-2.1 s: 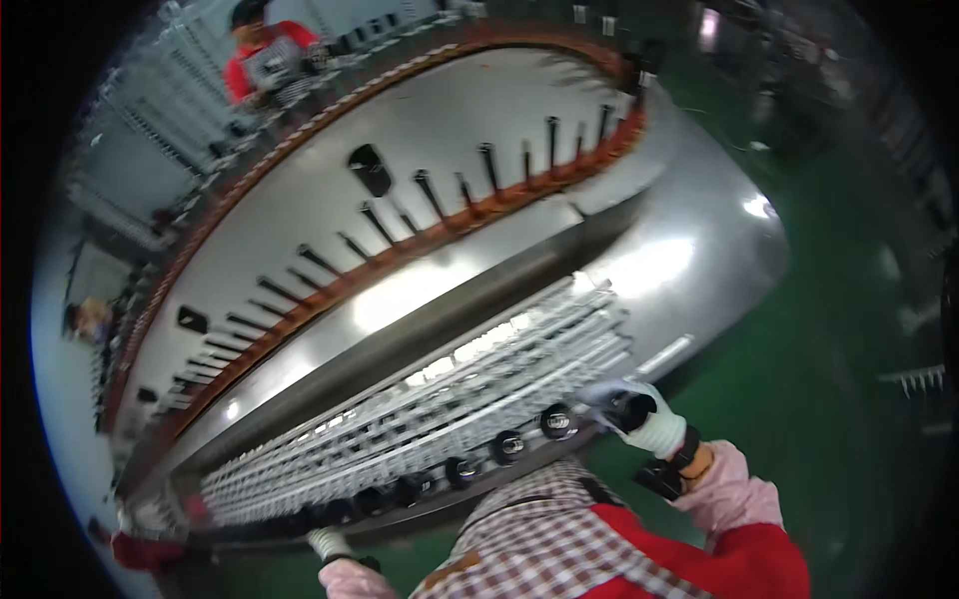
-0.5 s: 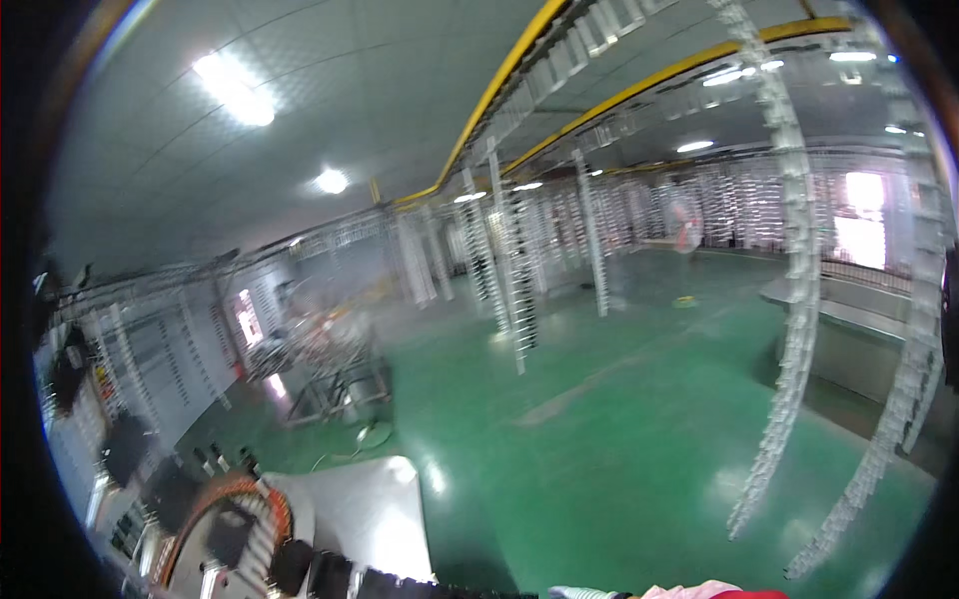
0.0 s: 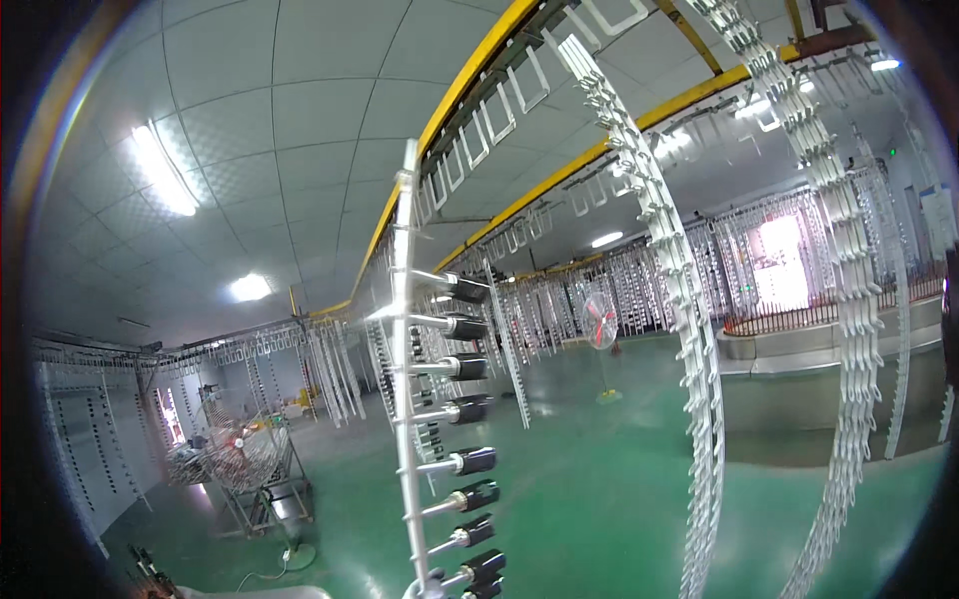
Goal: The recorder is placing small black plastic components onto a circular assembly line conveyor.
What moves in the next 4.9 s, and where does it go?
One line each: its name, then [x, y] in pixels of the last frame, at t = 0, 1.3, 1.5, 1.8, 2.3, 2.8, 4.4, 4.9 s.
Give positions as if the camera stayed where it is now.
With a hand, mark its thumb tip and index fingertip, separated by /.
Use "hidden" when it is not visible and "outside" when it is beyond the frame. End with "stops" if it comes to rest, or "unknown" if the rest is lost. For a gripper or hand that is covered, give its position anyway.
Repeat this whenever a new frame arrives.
metal rack loaded with black parts: [423, 502] [603, 546] hidden hidden hidden hidden hidden hidden
left hand: [438, 582]/[447, 579] [555, 537]/[548, 527] outside unknown

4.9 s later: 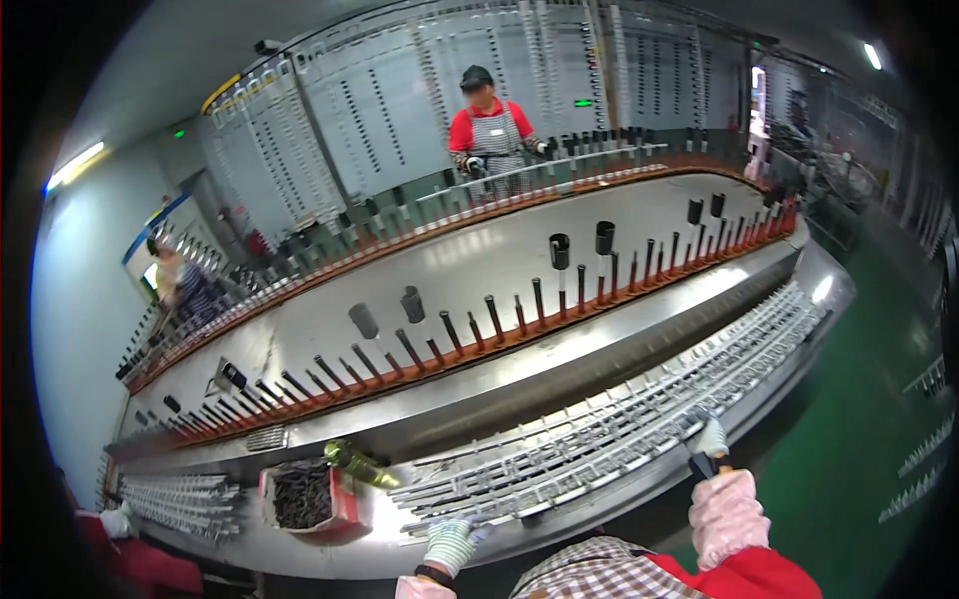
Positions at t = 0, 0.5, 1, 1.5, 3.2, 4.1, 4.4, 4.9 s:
long metal peg rack: [629, 472] [642, 464] [687, 424] [687, 424] [677, 443] [721, 399] [699, 424] [677, 442]
black plastic sleeve: [412, 304] [412, 304] [525, 266] [452, 284] [499, 494] [510, 504] stops
black plastic sleeve: hidden [539, 239] [539, 239] [466, 252] [552, 491] stops
black plastic sleeve: hidden [661, 202] [661, 202] [615, 230] [591, 457] [598, 472] stops
black plastic sleeve: hidden hidden hidden hidden hidden [699, 232] [680, 236] [718, 386]
black plastic sleeve: hidden hidden hidden hidden hidden [703, 208] [703, 208] [686, 357]
left hand: [485, 528]/[476, 516] [354, 356]/[350, 356] [494, 325]/[489, 319] [424, 301]/[414, 302] [522, 510]/[510, 508] [561, 494]/[547, 496] [520, 517]/[515, 517] [523, 513]/[515, 512]
right hand: [702, 409]/[693, 410] [709, 413]/[705, 402] [680, 306]/[678, 298] [609, 260]/[611, 258] [593, 486]/[584, 474] [687, 227]/[682, 224] [666, 241]/[669, 241] [683, 359]/[667, 360]

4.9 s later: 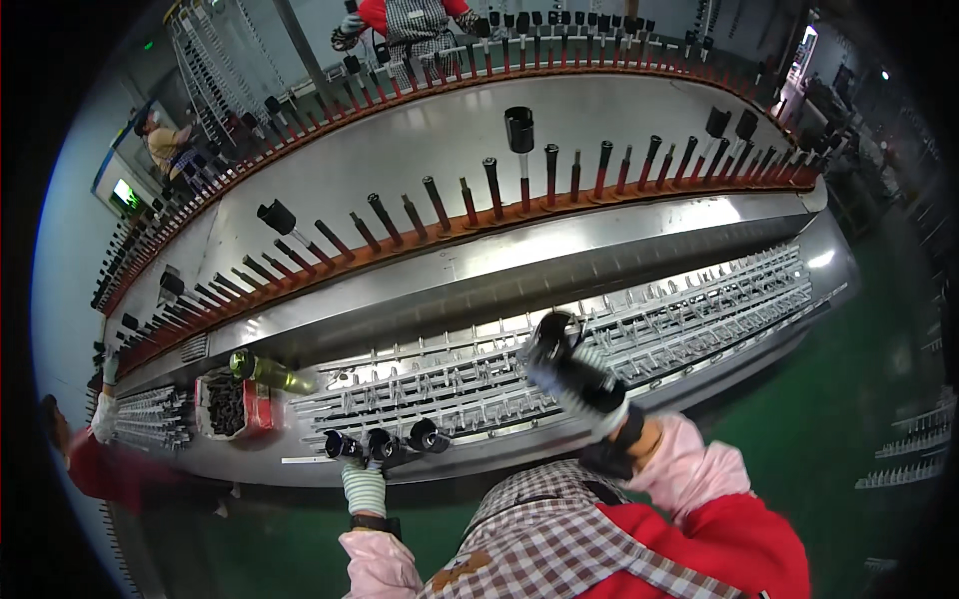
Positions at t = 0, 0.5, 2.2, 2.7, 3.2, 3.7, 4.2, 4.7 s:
long metal peg rack: [547, 421] [565, 420] [661, 380] [615, 402] [630, 388] [682, 391] [722, 361] [733, 340]
black plastic sleeve: [596, 389] [506, 455] hidden [565, 411] stops
black plastic sleeve: [551, 338] [465, 428] hidden [514, 424] stops
black plastic sleeve: hidden hidden [726, 148] [716, 348] [620, 408] [646, 376] [501, 417] [501, 417]
black plastic sleeve: hidden hidden [719, 127] [694, 309] [599, 382] [500, 351] stops
left hand: [369, 452]/[364, 449] [371, 452]/[358, 441] [382, 465]/[384, 464] [389, 446]/[390, 444] [392, 440]/[388, 441] [501, 482]/[484, 479] [654, 401]/[648, 385] [651, 382]/[644, 396]
right hand: [554, 335]/[530, 329] [487, 442]/[486, 428] [705, 143]/[707, 149] [678, 329]/[666, 310] [606, 400]/[600, 389] [651, 375]/[640, 364] [707, 175]/[710, 162] [757, 160]/[753, 158]

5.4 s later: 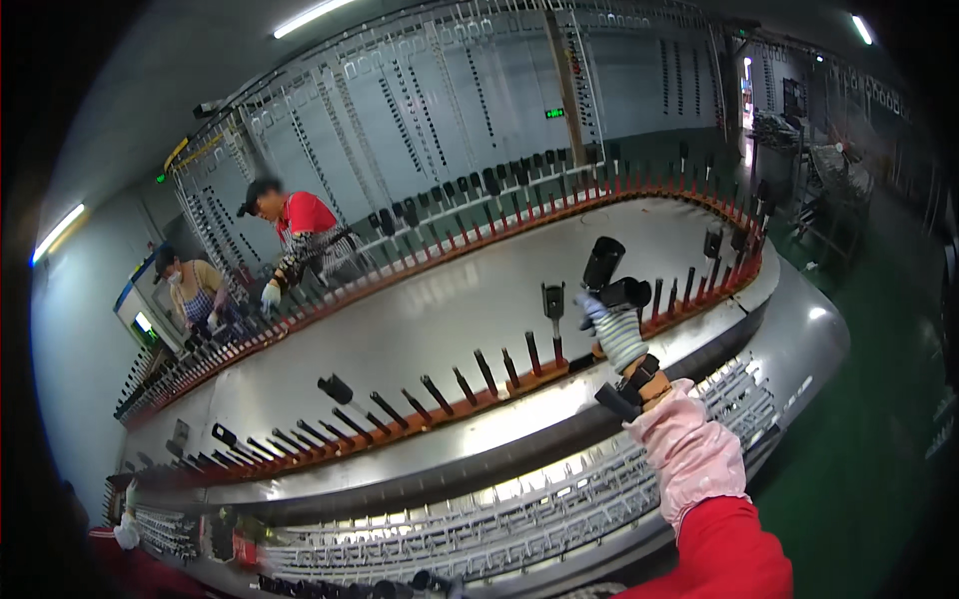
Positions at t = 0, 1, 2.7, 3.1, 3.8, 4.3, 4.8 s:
long metal peg rack: [569, 557] [574, 534] [634, 519] [633, 506] [638, 495] [704, 470] [703, 469]
black plastic sleeve: [629, 294] [603, 513] hidden [588, 507] stops
black plastic sleeve: [602, 262] [555, 515] stops
black plastic sleeve: hidden hidden [724, 253] [722, 445] [656, 458] [712, 426] [712, 426]
black plastic sleeve: hidden hidden [710, 228] [700, 418] [680, 445] stops
black plastic sleeve: hidden hidden hidden hidden hidden [743, 253] [715, 250]
left hand: [466, 589]/[457, 587] [533, 541]/[520, 533] [529, 567]/[524, 558] [546, 539]/[540, 534] [550, 523]/[542, 521] [671, 499]/[651, 493] [647, 503]/[639, 509]
right hand: [582, 295]/[583, 304] [587, 524]/[583, 517] [702, 252]/[698, 257] [699, 415]/[689, 416] [664, 478]/[662, 474] [724, 344]/[719, 334] [694, 268]/[690, 264]

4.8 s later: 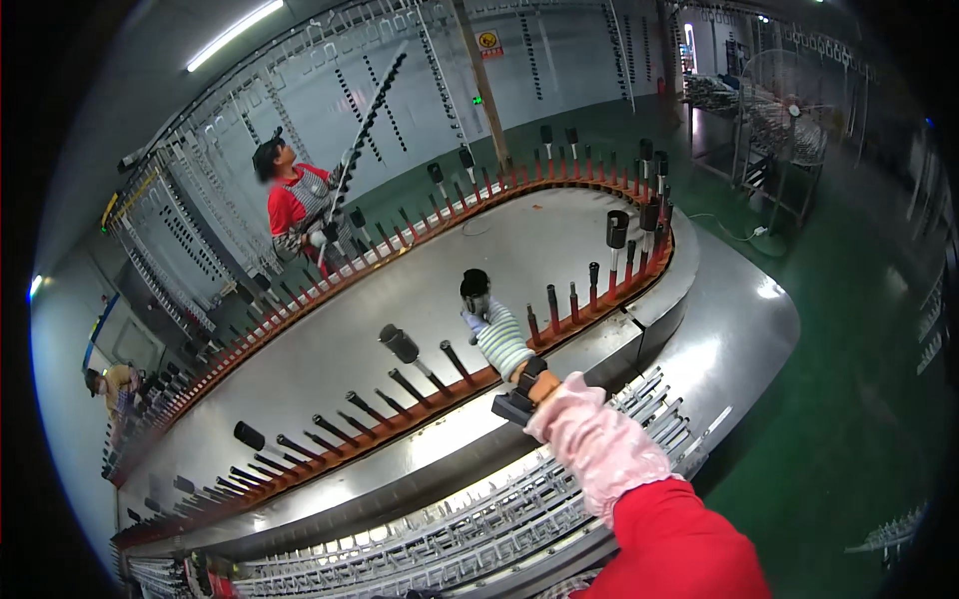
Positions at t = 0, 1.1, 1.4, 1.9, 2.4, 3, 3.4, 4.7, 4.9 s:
long metal peg rack: [502, 581] [525, 554] [512, 557] [529, 540] [568, 525] [605, 506] [545, 547] [557, 515] [542, 524]
black plastic sleeve: [475, 288] [646, 486] [579, 559] [581, 510] [637, 468] stops
black plastic sleeve: hidden [600, 464] [543, 527] [555, 511] stops
black plastic sleeve: hidden hidden hidden hidden [659, 204] [658, 197] hidden [665, 463] [693, 417]
left hand: outside [480, 566]/[467, 557] [478, 557]/[480, 559] [475, 553]/[467, 550] [489, 567]/[478, 571] [490, 574]/[485, 584] [499, 553]/[490, 558] [494, 536]/[492, 536] [509, 532]/[507, 530]
right hand: [466, 313]/[468, 305] [593, 460]/[576, 465] [556, 513]/[550, 523] [569, 518]/[563, 508] [660, 307]/[657, 289] [627, 219]/[625, 216] [707, 233]/[708, 227] [642, 445]/[636, 447] [666, 442]/[659, 432]

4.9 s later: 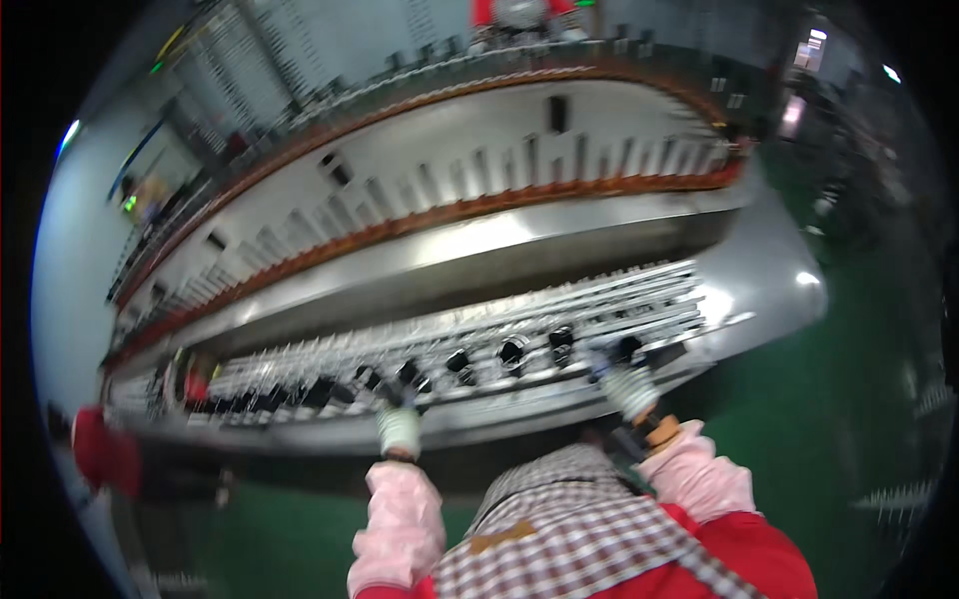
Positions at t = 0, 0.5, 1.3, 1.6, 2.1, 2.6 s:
long metal peg rack: [442, 397] [463, 392] [490, 398] [494, 408] [502, 426] [496, 410]
black plastic sleeve: [625, 352] [602, 336] [586, 348] stops
black plastic sleeve: hidden hidden [647, 132] [649, 124] [734, 145] [707, 275]
black plastic sleeve: hidden hidden hidden hidden [726, 125] [682, 241]
left hand: [409, 392]/[408, 390] [399, 397]/[392, 392] [423, 412]/[419, 414] [425, 420]/[422, 425] [410, 428]/[412, 433] [399, 402]/[404, 399]
right hand: [588, 365]/[586, 352] [571, 359]/[572, 362] [644, 163]/[655, 153] [646, 132]/[645, 130] [711, 140]/[716, 143] [679, 244]/[669, 242]

